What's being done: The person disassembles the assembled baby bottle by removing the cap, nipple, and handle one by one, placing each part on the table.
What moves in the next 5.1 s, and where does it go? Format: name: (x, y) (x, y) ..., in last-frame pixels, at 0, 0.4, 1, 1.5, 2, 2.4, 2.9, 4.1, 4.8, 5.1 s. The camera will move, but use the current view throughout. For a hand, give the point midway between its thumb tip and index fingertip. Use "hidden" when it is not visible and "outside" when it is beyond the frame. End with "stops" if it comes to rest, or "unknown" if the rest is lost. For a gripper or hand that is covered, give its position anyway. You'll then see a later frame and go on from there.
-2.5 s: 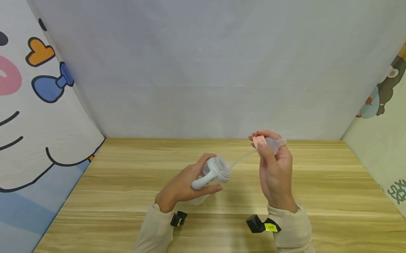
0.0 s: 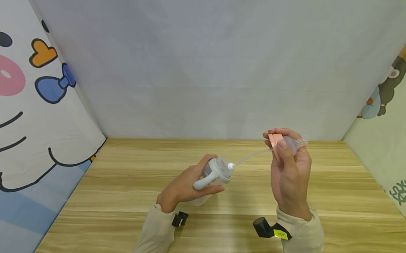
pink-collared nipple with straw: (283, 144) (284, 144) (284, 144) (279, 144) (274, 144) (271, 144) (267, 145) (263, 149) (258, 150) (259, 151)
right hand: (270, 136) (271, 136) (271, 135) (266, 135) (262, 135) (258, 137) (252, 138) (245, 142) (241, 145) (241, 145)

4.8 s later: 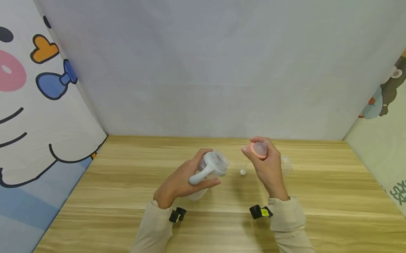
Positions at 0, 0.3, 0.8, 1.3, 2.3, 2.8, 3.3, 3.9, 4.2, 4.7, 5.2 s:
pink-collared nipple with straw: (259, 149) (260, 149) (262, 150) (260, 154) (259, 160) (262, 162) (260, 164) (262, 166) (263, 167) (262, 170) (262, 170)
right hand: (242, 144) (242, 144) (243, 145) (243, 149) (243, 155) (246, 157) (246, 161) (248, 160) (249, 158) (247, 151) (247, 144)

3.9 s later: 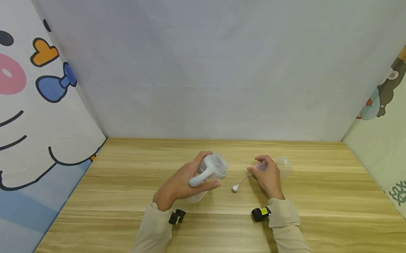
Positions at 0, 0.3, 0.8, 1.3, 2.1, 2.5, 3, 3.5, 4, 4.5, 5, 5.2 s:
right hand: (247, 161) (248, 160) (246, 152) (246, 146) (238, 145) (230, 148) (218, 154) (210, 159) stops

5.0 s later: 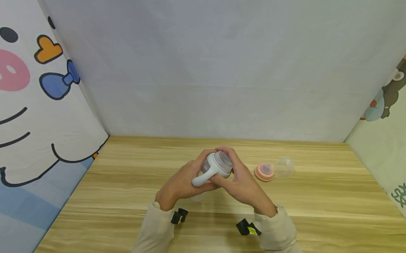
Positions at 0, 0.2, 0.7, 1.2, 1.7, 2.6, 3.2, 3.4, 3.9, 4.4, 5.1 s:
gray bottle handle ring: (214, 169) (215, 168) (218, 166) (220, 164) (218, 165) (227, 160) (235, 154) (238, 151) (241, 148) (243, 148) (241, 155)
right hand: (210, 160) (212, 158) (213, 157) (213, 157) (214, 158) (222, 153) (228, 150) (231, 148) (234, 145) (236, 146) (234, 152)

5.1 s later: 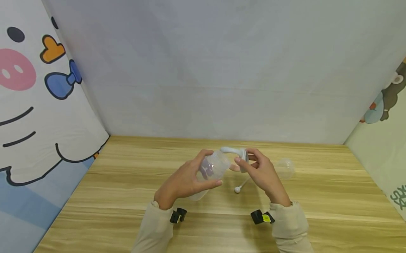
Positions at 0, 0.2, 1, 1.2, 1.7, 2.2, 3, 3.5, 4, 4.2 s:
clear baby bottle body: (208, 171) (208, 172) (208, 172) (207, 171) (207, 171) (207, 172) (207, 172) (207, 171) (205, 165) (204, 162)
gray bottle handle ring: (242, 156) (242, 157) (240, 165) (240, 168) (240, 174) (242, 178) stops
left hand: (215, 164) (215, 164) (215, 164) (214, 163) (214, 163) (214, 163) (214, 164) (214, 164) (210, 157) (209, 155)
right hand: (235, 153) (235, 153) (234, 161) (234, 164) (235, 170) (234, 176) (235, 174) (236, 169) (236, 165) (236, 164)

